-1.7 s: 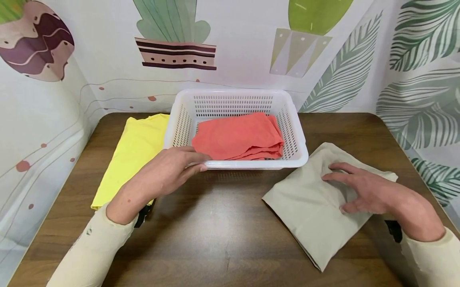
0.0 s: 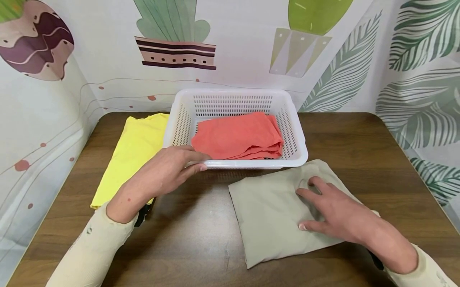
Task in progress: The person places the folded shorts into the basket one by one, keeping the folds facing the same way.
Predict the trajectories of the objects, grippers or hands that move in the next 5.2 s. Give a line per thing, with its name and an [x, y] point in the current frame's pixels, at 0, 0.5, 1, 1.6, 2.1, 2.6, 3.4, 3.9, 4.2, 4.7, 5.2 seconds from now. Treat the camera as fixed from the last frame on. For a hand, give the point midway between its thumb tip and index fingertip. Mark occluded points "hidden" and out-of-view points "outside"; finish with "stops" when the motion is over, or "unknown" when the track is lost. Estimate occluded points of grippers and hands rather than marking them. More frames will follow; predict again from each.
folded khaki shorts: [290, 212] [280, 213] [274, 216] [260, 216] [252, 215] [245, 215] [239, 214] stops
right hand: [299, 209] [290, 211] [285, 215] [269, 217] [262, 217] [257, 219] [249, 220] [247, 220] stops

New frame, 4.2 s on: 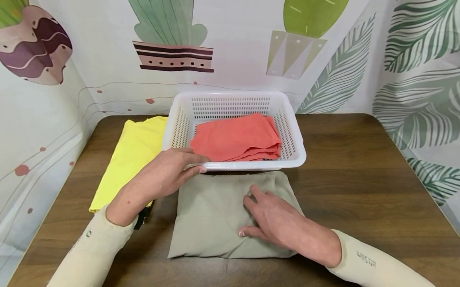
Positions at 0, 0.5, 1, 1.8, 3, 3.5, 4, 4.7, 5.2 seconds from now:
left hand: [208, 169] [208, 169] [208, 168] [208, 172] [198, 199] [193, 200] [183, 198] stops
right hand: [245, 221] [245, 222] [245, 218] [254, 216] [277, 210] [285, 204] [289, 198] [294, 201] [293, 201]

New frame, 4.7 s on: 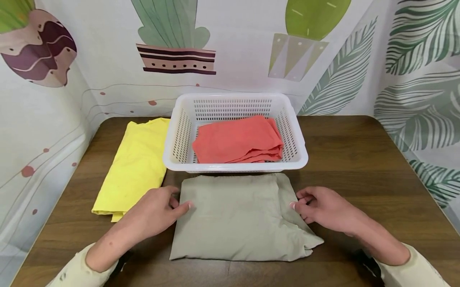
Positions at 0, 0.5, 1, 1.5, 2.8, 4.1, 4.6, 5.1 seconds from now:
left hand: [188, 203] [188, 200] [190, 202] [193, 203] [191, 208] [205, 212] [201, 215] [204, 221]
right hand: [296, 203] [295, 203] [289, 201] [287, 206] [281, 208] [271, 211] stops

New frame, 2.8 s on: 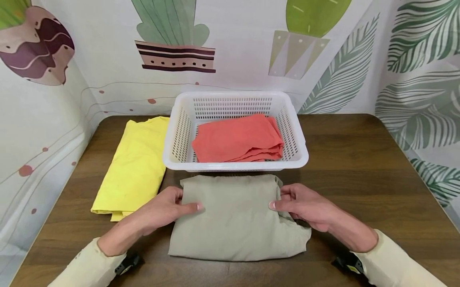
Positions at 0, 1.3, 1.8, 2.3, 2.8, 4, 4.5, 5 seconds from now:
folded khaki shorts: [236, 218] [235, 218] [236, 220] [237, 225] [239, 229] [244, 234] [246, 227] [247, 216]
left hand: [190, 207] [204, 212] [201, 215] [204, 221] [205, 225] [204, 230] [205, 223] [206, 211]
right hand: [281, 207] [271, 210] [271, 211] [272, 212] [274, 214] [283, 214] [287, 208] [290, 198]

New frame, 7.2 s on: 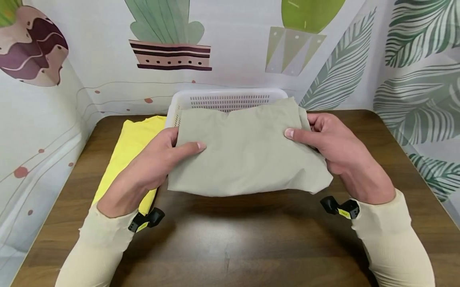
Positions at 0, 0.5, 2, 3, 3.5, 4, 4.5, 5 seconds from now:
folded khaki shorts: [245, 149] [244, 139] [239, 122] [235, 124] [235, 128] [234, 132] [234, 134] [233, 136]
left hand: [206, 143] [206, 133] [202, 114] [202, 118] [203, 123] [205, 126] [204, 130] [202, 133]
right hand: [286, 132] [285, 122] [280, 105] [271, 112] [270, 117] [268, 120] stops

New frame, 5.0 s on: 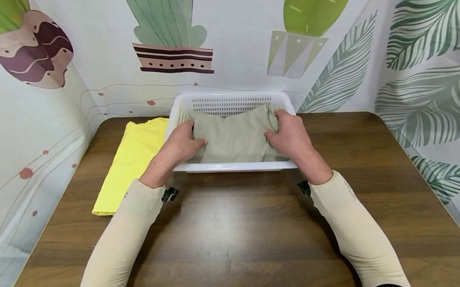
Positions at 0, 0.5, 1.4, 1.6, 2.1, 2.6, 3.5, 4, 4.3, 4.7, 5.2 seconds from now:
left hand: [204, 135] [203, 136] [203, 142] [203, 142] [203, 141] [203, 142] [200, 140] [197, 138] [196, 134] [194, 136] [190, 139]
right hand: [273, 122] [273, 124] [274, 132] [275, 132] [275, 132] [276, 132] [281, 132] [281, 124] [283, 125] [287, 129] [296, 132]

